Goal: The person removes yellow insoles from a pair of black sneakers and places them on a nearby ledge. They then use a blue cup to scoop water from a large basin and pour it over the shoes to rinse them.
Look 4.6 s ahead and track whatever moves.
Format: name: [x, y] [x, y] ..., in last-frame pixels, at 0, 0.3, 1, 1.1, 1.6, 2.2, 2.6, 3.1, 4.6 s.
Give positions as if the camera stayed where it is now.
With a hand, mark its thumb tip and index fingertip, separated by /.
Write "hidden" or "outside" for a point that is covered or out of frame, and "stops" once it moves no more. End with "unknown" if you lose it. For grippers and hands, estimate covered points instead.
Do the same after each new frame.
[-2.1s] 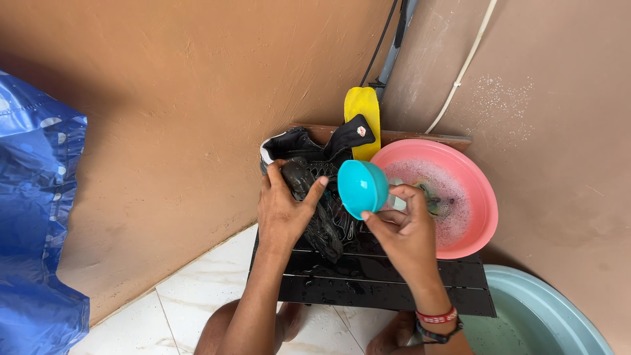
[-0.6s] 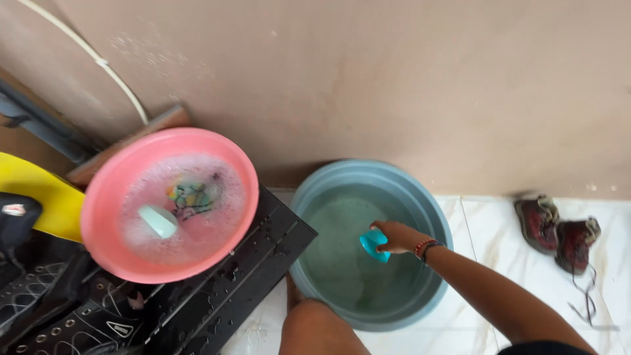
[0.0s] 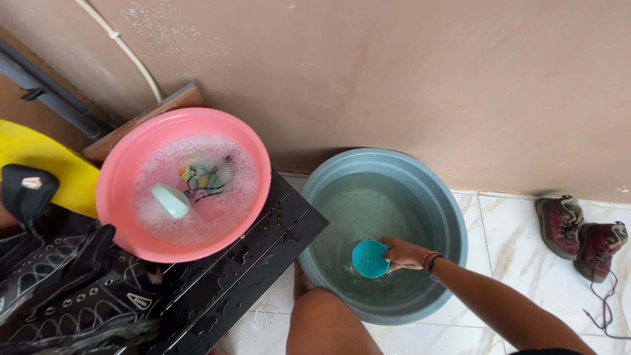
small blue plastic cup: [371, 258] [365, 248] [133, 269] [78, 284] outside outside outside outside [2, 291]
black sneaker: hidden [45, 329] outside outside outside outside outside outside outside
right hand: [385, 257]/[375, 245] [380, 248]/[366, 227] [147, 268]/[146, 235] [93, 286]/[104, 251] [4, 292]/[26, 260] outside outside/[9, 256] outside/[10, 250] [7, 296]/[38, 242]

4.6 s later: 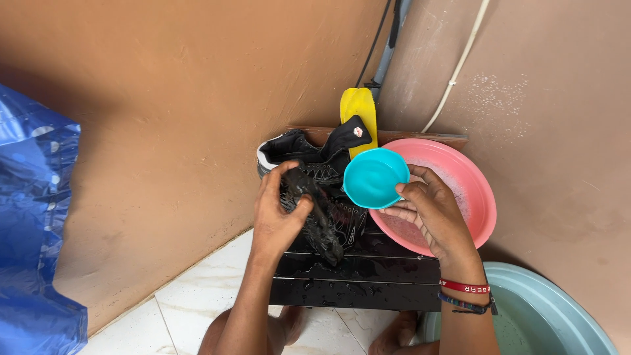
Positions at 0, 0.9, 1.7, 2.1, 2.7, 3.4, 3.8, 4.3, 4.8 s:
small blue plastic cup: [376, 178] [390, 211] [382, 211] [384, 215] [376, 183] [365, 165] [360, 165] [354, 176] [361, 193]
black sneaker: [321, 214] [326, 234] [299, 233] [302, 234] [326, 216] [341, 228] [339, 227] [322, 217] [306, 214]
left hand: [308, 199]/[297, 161] [307, 195]/[298, 182] [255, 210]/[251, 181] [256, 208]/[253, 181] [316, 199]/[314, 172] [328, 192]/[322, 171] [328, 188]/[319, 168] [293, 175]/[285, 163] [266, 172]/[263, 164]
right hand: [396, 185]/[398, 168] [413, 213]/[404, 188] [403, 217]/[399, 190] [406, 220]/[399, 193] [400, 189]/[397, 173] [381, 182]/[399, 157] [375, 183]/[396, 154] [370, 191]/[388, 163] [380, 204]/[392, 175]

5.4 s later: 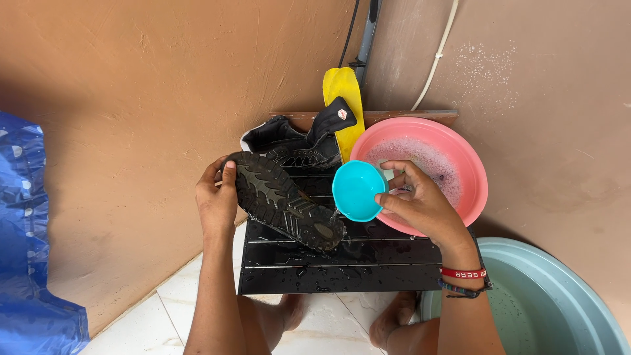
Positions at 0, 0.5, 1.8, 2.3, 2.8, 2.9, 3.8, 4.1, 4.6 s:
small blue plastic cup: [359, 190] [343, 184] [367, 164] [340, 173] [329, 160] [328, 159] [344, 158] [354, 163] [367, 156]
black sneaker: [284, 200] [290, 209] [305, 224] [306, 205] [313, 211] [317, 213] [326, 216] [327, 214] [303, 179]
left hand: [230, 162]/[227, 158] [246, 164]/[245, 154] [292, 191]/[279, 159] [299, 199]/[278, 161] [308, 205]/[291, 166] [309, 206]/[292, 167] [309, 211]/[297, 164] [305, 209]/[292, 164] [293, 203]/[256, 178]
right hand: [380, 201]/[388, 166] [358, 196]/[369, 160] [384, 176]/[397, 147] [358, 189]/[374, 155] [340, 184]/[365, 145] [338, 182]/[364, 144] [363, 178]/[387, 145] [374, 177]/[391, 146] [386, 168]/[402, 143]

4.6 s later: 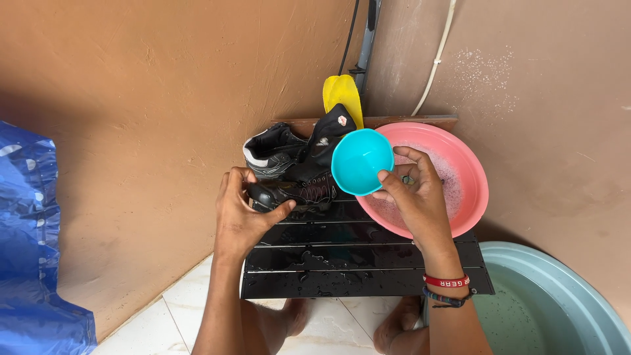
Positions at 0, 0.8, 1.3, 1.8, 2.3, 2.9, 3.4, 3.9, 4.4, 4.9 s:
small blue plastic cup: [362, 162] [365, 165] [361, 171] [345, 184] [354, 174] [359, 168] [360, 169] [357, 175] [347, 176] [362, 171]
black sneaker: [301, 184] [318, 222] [304, 228] stops
black sneaker: [283, 152] [283, 152] [283, 152] [283, 152] [286, 146] [249, 151] [243, 168] [232, 176] [230, 171] [143, 145]
left hand: [291, 208]/[254, 184] [327, 291]/[298, 239] [287, 212]/[267, 201] [272, 178]/[228, 151] [276, 177]/[245, 155] [285, 157]/[240, 132] [256, 146]/[257, 133] [265, 158]/[260, 137] [288, 165]/[249, 137] [236, 160]/[176, 123]
right hand: [380, 173]/[396, 148] [387, 169]/[386, 161] [386, 173]/[380, 168] [368, 180]/[368, 168] [378, 172]/[373, 164] [385, 168]/[377, 163] [386, 170]/[376, 166] [383, 171]/[373, 167] [368, 179]/[370, 164] [384, 174]/[385, 159]

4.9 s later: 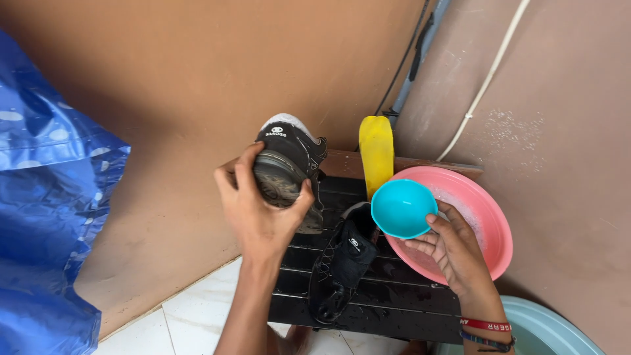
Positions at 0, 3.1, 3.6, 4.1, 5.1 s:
small blue plastic cup: [404, 209] hidden hidden hidden [495, 264]
black sneaker: [289, 170] [351, 263] [347, 237] [350, 245] [367, 260]
left hand: [306, 185]/[260, 145] [358, 324]/[312, 299] [361, 288]/[318, 269] [362, 295]/[320, 270] [377, 295]/[339, 254]

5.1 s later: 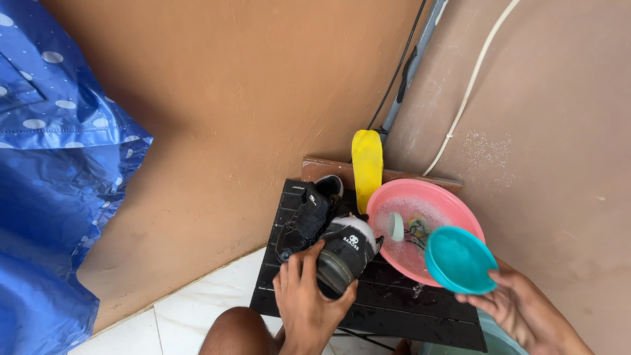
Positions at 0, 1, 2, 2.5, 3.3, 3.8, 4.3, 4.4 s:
small blue plastic cup: [460, 260] [405, 194] [387, 194] [387, 200] [398, 198] [394, 202] [392, 206] [390, 208]
black sneaker: [347, 251] [355, 221] [349, 225] [340, 224] [353, 225] [352, 235] [346, 242] [345, 243]
left hand: [354, 282]/[322, 244] [366, 244]/[342, 203] [367, 244]/[346, 204] [359, 238]/[336, 203] [367, 244]/[344, 192] [368, 252]/[339, 194] [366, 251]/[346, 197] [364, 249]/[346, 197]
right hand: [488, 271]/[465, 257] [427, 201]/[418, 185] [409, 201]/[401, 188] [408, 208]/[404, 191] [418, 207]/[412, 201] [412, 210]/[411, 193] [410, 218]/[410, 197] [409, 219]/[410, 199]

